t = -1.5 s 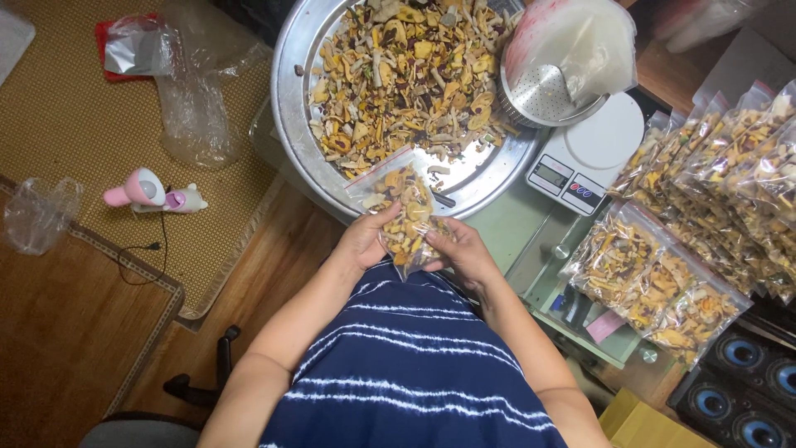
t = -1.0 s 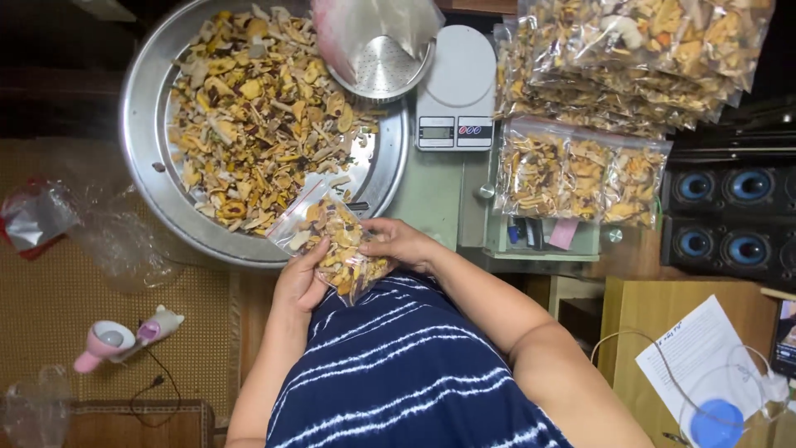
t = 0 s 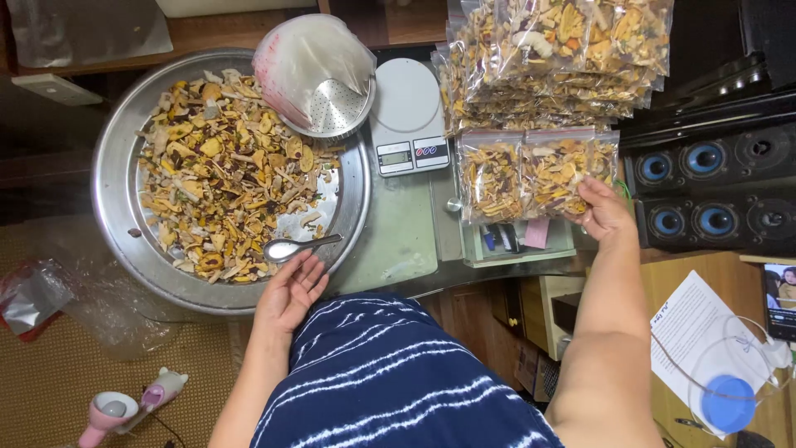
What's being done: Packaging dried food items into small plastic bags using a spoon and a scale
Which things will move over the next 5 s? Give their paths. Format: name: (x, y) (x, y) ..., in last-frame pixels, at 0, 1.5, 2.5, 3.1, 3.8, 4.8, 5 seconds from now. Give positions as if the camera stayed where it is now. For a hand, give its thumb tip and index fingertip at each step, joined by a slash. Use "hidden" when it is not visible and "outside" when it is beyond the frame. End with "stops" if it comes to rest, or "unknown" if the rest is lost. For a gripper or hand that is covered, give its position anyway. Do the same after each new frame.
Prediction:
small clear zip bag: hidden hidden hidden hidden (329, 85) (281, 260) (290, 263)
left hand: (295, 260)/(306, 252) (304, 262)/(313, 255) (289, 281)/(296, 272) (288, 288)/(294, 280) (296, 284)/(302, 276) (326, 288)/(288, 275) (320, 292)/(307, 281)
right hand: (582, 184)/(583, 178) (528, 155)/(547, 137) (314, 103)/(324, 110) (321, 94)/(325, 96) (331, 101)/(341, 115) (308, 269)/(314, 268) (302, 281)/(304, 282)

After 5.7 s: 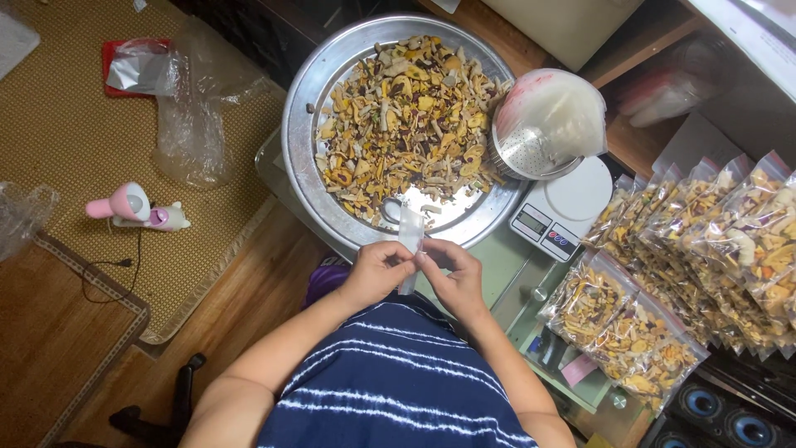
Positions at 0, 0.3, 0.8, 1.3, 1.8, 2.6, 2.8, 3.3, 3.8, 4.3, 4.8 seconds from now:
small clear zip bag: (409, 243) (409, 243) (400, 237) (404, 222) (394, 221) (369, 226) (371, 226) (376, 230) (376, 231) (382, 227) (392, 212)
metal spoon: (394, 212) (394, 212) (394, 212) hidden hidden (405, 220) (403, 218) (407, 207) (442, 213) (450, 189) (459, 204)
left hand: (419, 269)/(415, 264) (423, 277)/(413, 275) (403, 257)/(401, 215) (396, 253)/(421, 234) (378, 241)/(402, 227) (366, 229)/(377, 216) (368, 228)/(378, 215) (369, 230)/(379, 217) (365, 231)/(375, 219) (373, 221)/(380, 210) (391, 211)/(396, 198)
right hand: (418, 256)/(422, 242) (425, 256)/(421, 248) (419, 255)/(413, 252) (408, 252)/(422, 229) (403, 252)/(413, 231) (431, 244)/(429, 232) (430, 238)/(428, 229) (418, 213)/(418, 206) (476, 201)/(475, 201) (477, 186)/(475, 180) (490, 201)/(486, 193)

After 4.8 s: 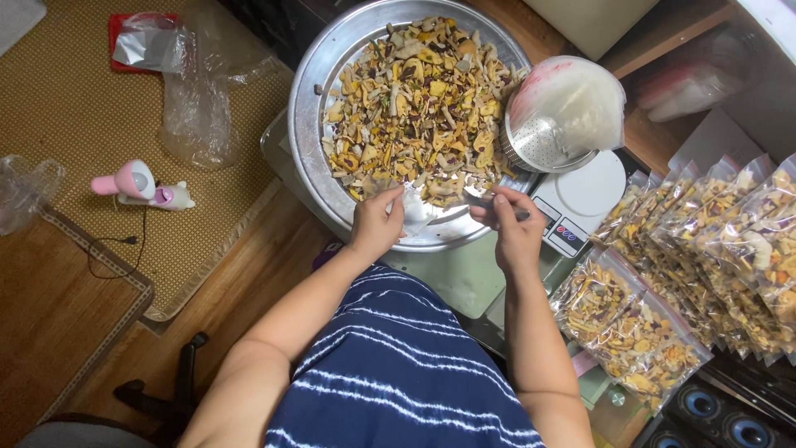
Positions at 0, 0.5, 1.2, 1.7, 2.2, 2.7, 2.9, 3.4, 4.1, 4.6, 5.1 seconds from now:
small clear zip bag: (400, 204) (392, 191) (344, 202) (373, 205) (390, 195) (380, 189) (382, 186) (375, 194) (331, 202) (337, 207) (372, 204)
metal spoon: (470, 198) (446, 203) (434, 216) (448, 177) (473, 182) (420, 196) (408, 198) (427, 198) (398, 213) (410, 181) (448, 176)
left hand: (399, 202)/(405, 190) (392, 206)/(398, 189) (315, 199)/(320, 186) (362, 207)/(367, 197) (389, 195)/(395, 185) (400, 199)/(407, 185) (398, 200)/(402, 185) (356, 182)/(361, 168) (301, 191)/(305, 175) (312, 196)/(315, 181) (353, 191)/(359, 180)
right hand: (501, 196)/(498, 188) (473, 228)/(472, 217) (462, 207)/(454, 197) (475, 170)/(473, 163) (503, 180)/(499, 171) (431, 202)/(427, 188) (419, 213)/(411, 201) (461, 225)/(458, 211) (429, 196)/(424, 195) (438, 179)/(435, 170) (477, 175)/(476, 167)

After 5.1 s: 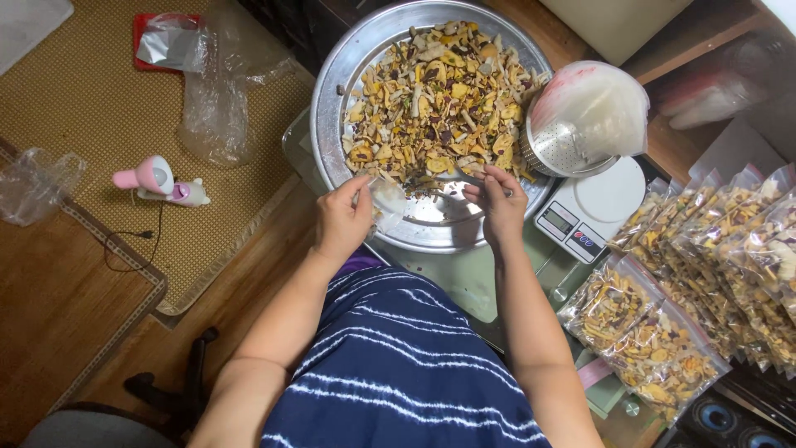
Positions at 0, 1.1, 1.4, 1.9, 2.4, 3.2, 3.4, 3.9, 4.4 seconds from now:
small clear zip bag: (384, 203) (360, 204) (361, 205) (372, 210) (395, 202) (393, 202) (382, 201) (364, 208) (365, 209)
metal spoon: (461, 177) (435, 224) (440, 197) (458, 176) (484, 173) (427, 184) (451, 180) (417, 206) (438, 174)
left hand: (366, 189)/(372, 179) (336, 191)/(342, 178) (338, 194)/(344, 182) (349, 195)/(357, 185) (373, 188)/(380, 179) (371, 183)/(380, 174) (358, 187)/(367, 177) (340, 195)/(347, 185) (343, 196)/(351, 186)
right hand: (490, 177)/(489, 168) (469, 203)/(460, 200) (473, 187)/(472, 181) (482, 174)/(483, 166) (508, 167)/(506, 158) (460, 199)/(444, 191) (486, 182)/(475, 174) (450, 192)/(446, 187) (470, 170)/(471, 161)

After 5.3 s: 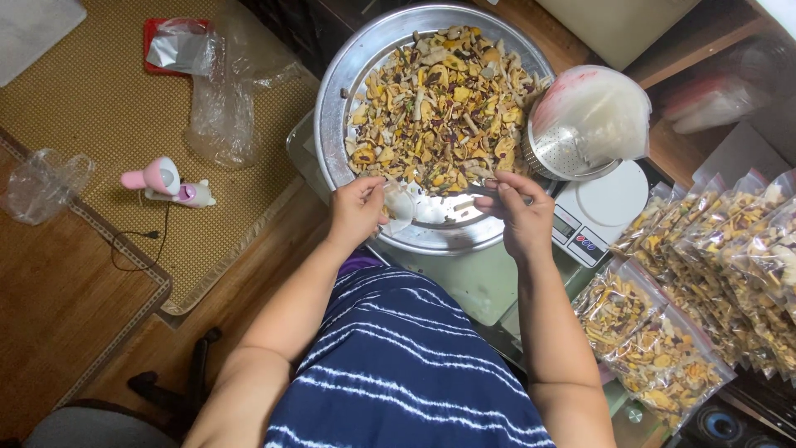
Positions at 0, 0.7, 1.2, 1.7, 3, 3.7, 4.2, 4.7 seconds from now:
small clear zip bag: (396, 207) (388, 208) (377, 211) (374, 213) (392, 210) stops
metal spoon: (471, 189) (443, 197) (496, 220) (513, 189) (485, 190) (453, 216) (444, 220) (474, 189)
left hand: (378, 190)/(383, 182) (370, 193)/(376, 185) (359, 198)/(366, 190) (356, 199)/(362, 190) (376, 195)/(383, 188) (374, 195)/(380, 188) stops
right hand: (503, 186)/(502, 175) (484, 208)/(480, 198) (534, 219)/(531, 210) (522, 201)/(516, 189) (514, 198)/(511, 187) (491, 217)/(483, 209) (481, 209)/(474, 203) (495, 190)/(493, 179)

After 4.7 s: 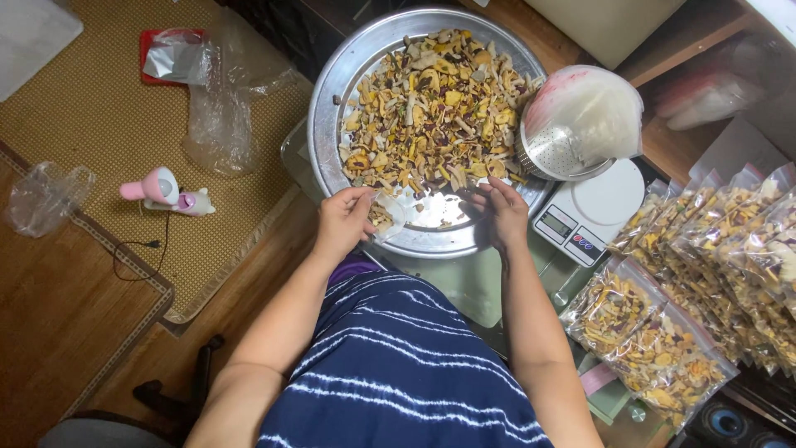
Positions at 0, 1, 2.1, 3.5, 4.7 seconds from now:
small clear zip bag: (387, 214) (387, 210) (380, 211) (353, 210) (427, 247)
metal spoon: (474, 189) (422, 203) (486, 194) (469, 197) (476, 210)
left hand: (368, 199)/(375, 191) (369, 198)/(377, 190) (358, 199)/(364, 192) (324, 184)/(331, 180) (429, 228)/(442, 234)
right hand: (495, 189)/(493, 179) (450, 223)/(442, 211) (526, 192)/(524, 187) (508, 209)/(503, 197) (439, 252)/(442, 232)

